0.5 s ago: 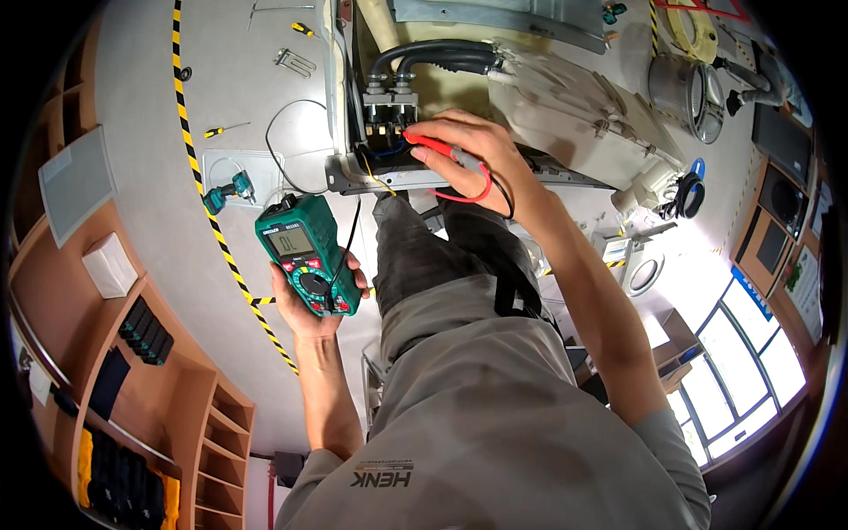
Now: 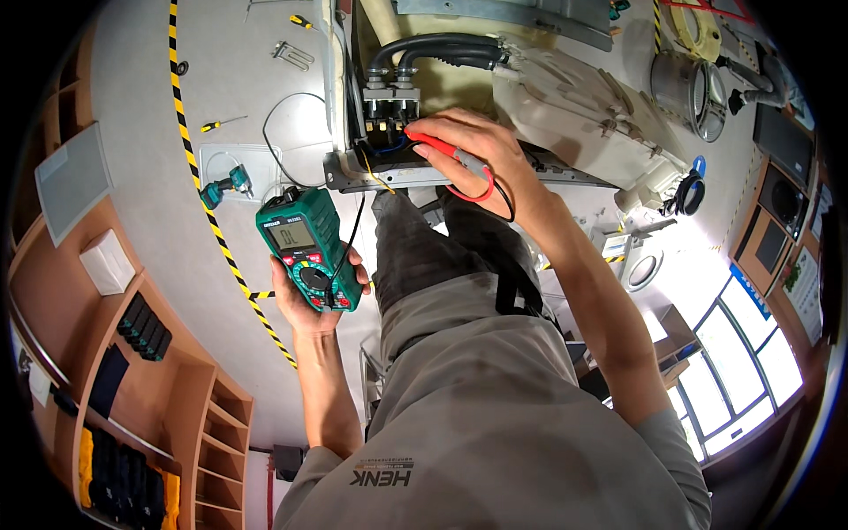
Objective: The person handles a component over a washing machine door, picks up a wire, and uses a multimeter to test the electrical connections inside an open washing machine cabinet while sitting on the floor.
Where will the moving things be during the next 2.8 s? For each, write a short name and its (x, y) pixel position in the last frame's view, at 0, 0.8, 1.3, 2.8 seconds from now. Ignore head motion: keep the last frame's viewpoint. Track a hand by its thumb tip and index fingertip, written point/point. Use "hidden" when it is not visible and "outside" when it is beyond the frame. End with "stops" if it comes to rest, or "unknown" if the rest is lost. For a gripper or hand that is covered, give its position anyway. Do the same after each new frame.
green digital multimeter: (309, 249) (292, 258) (283, 267) (444, 283)
red and black test probes: (450, 151) (455, 140) (497, 162) (520, 311)
left hand: (267, 259)/(332, 230) (248, 270)/(316, 240) (240, 280)/(305, 248) (416, 288)/(436, 271)
right hand: (429, 150)/(421, 129) (432, 144)/(425, 126) (469, 159)/(462, 141) (496, 293)/(494, 283)

